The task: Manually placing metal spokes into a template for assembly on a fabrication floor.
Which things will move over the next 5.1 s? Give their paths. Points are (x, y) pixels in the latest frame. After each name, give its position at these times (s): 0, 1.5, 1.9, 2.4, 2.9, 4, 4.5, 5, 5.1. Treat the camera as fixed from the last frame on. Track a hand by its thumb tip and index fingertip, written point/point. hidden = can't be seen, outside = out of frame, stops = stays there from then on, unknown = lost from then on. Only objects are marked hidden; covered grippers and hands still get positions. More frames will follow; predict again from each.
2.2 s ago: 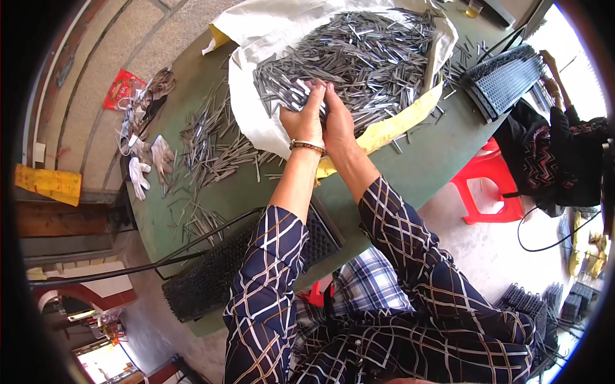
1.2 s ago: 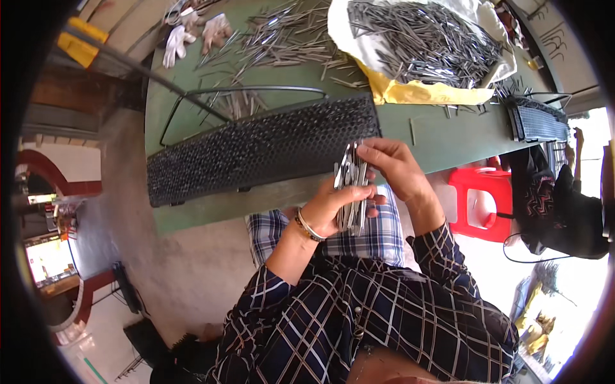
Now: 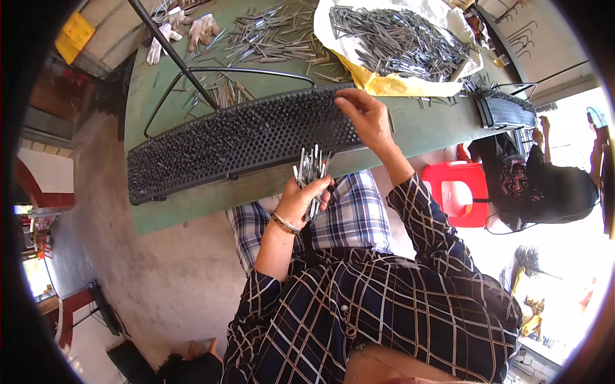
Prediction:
left hand: (325, 179)/(327, 168) (317, 179)/(322, 168) (312, 179)/(317, 167) (312, 180)/(318, 177) (316, 182)/(318, 185) (329, 177)/(331, 167) (332, 180)/(335, 172) (329, 173)/(335, 165) (329, 173)/(333, 164)
right hand: (340, 103)/(339, 95) (334, 106)/(332, 99) (335, 108)/(334, 100) (334, 111)/(331, 103) (325, 127)/(324, 121) (333, 113)/(335, 105) (335, 116)/(334, 117) (355, 102)/(356, 97) (349, 105)/(350, 101)

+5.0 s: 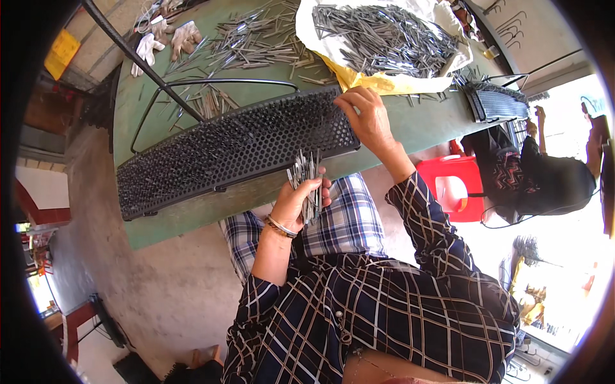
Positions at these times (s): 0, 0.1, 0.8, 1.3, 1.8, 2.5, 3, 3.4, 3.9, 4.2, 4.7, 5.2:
bundle of thin metal spokes: (307, 180) (308, 181) (305, 182) (307, 181) (307, 180) (304, 182) (303, 182) (301, 185) (291, 191) stops
left hand: (318, 179)/(324, 170) (318, 179)/(323, 170) (318, 181)/(323, 171) (320, 181)/(324, 170) (320, 178)/(323, 167) (314, 180)/(318, 166) (313, 181)/(318, 168) (313, 187)/(318, 172) (302, 189)/(306, 174) (301, 191)/(305, 177) stops
right hand: (342, 104)/(342, 100) (336, 108)/(336, 104) (326, 114)/(331, 109) (317, 150)/(315, 150) (349, 97)/(347, 93) (338, 114)/(335, 103) (338, 111)/(335, 99) (311, 142)/(311, 141) (289, 114)/(288, 115) (268, 122)/(270, 116) (259, 134)/(256, 125) (260, 133)/(255, 124)

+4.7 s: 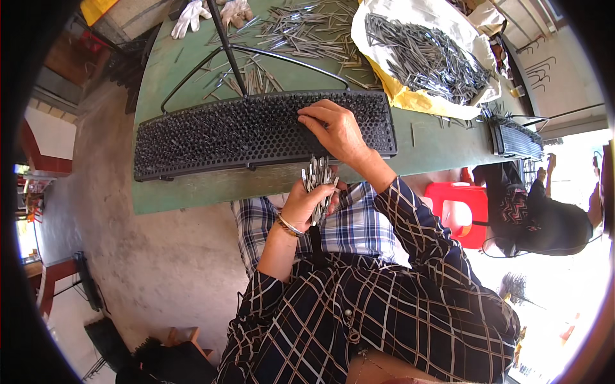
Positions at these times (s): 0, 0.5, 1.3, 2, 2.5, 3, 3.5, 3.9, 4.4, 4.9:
bundle of thin metal spokes: (320, 185) (319, 185) (315, 186) (314, 180) (313, 180) (308, 184) (278, 192) (310, 235) (307, 244) (308, 235)
left hand: (330, 185)/(336, 171) (330, 185)/(334, 172) (328, 189)/(333, 168) (325, 180)/(329, 165) (325, 181)/(330, 166) (320, 179)/(323, 168) (291, 180)/(286, 167) (323, 238)/(321, 224) (323, 253)/(321, 237) (319, 239)/(319, 222)
right hand: (305, 120)/(304, 111) (306, 120)/(303, 110) (308, 152)/(309, 153) (326, 107)/(325, 102) (326, 109)/(322, 104) (318, 117)/(316, 108) (318, 120)/(316, 108) (319, 121)/(318, 108) (316, 126)/(323, 125) (317, 114)/(323, 111)

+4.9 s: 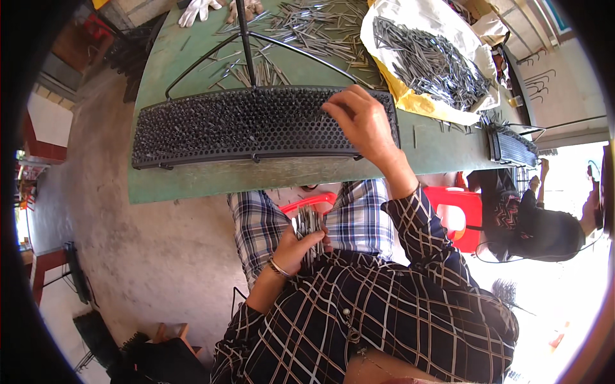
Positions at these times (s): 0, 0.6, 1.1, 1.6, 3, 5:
bundle of thin metal spokes: (309, 230) (301, 216) (298, 197) (297, 186) (297, 182) (265, 176)
left hand: (321, 235)/(321, 218) (314, 219)/(317, 211) (312, 202)/(315, 187) (308, 185)/(312, 175) (309, 180)/(314, 173) (274, 167)/(277, 165)
right hand: (329, 108)/(335, 105) (304, 122)/(307, 117) (302, 169)/(300, 169) (322, 107)/(319, 100) (326, 109)/(327, 103) (283, 105)/(287, 105)

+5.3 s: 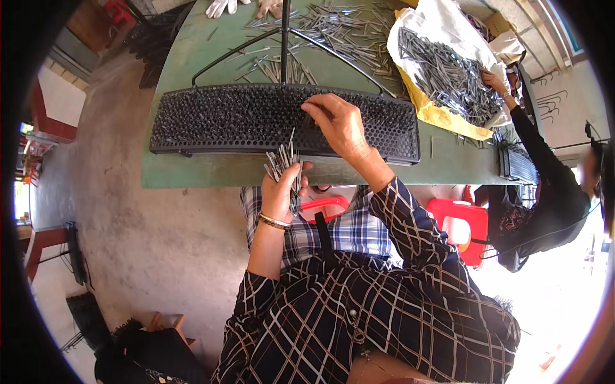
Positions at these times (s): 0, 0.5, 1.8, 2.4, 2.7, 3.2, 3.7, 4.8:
bundle of thin metal spokes: (286, 173) hidden (287, 172) (288, 171) (287, 172) hidden hidden (304, 176)
right hand: (309, 108)/(311, 101) (307, 110)/(309, 103) (303, 116)/(305, 109) (302, 116)/(305, 109) (302, 119)/(305, 113) (302, 117)/(304, 109) (299, 127)/(299, 118) (323, 114)/(323, 104)

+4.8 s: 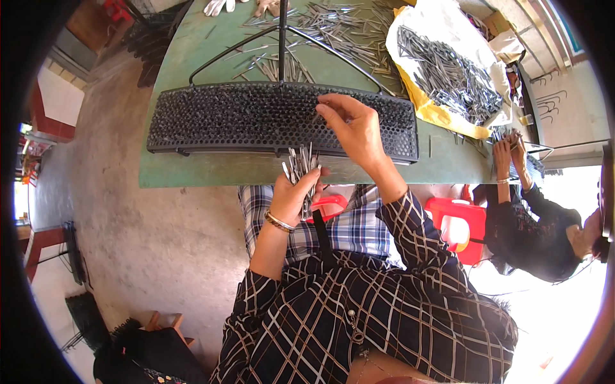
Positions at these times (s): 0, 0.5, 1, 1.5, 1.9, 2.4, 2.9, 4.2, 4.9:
bundle of thin metal spokes: (303, 176) (302, 177) (306, 176) (310, 174) (308, 176) (307, 176) (301, 179) (286, 179) (285, 179)
left hand: (316, 169)/(320, 170) (314, 173)/(318, 171) (319, 174)/(322, 170) (321, 172)/(324, 167) (319, 173)/(321, 169) (319, 175)/(322, 171) (314, 178)/(317, 169) (298, 175)/(300, 169) (298, 176)/(301, 168)
right hand: (321, 113)/(322, 103) (308, 118)/(306, 106) (313, 147)/(312, 144) (328, 108)/(329, 105) (315, 121)/(318, 114) (313, 123)/(313, 115) (307, 146)/(307, 145) (291, 126)/(292, 118) (292, 129)/(291, 118)

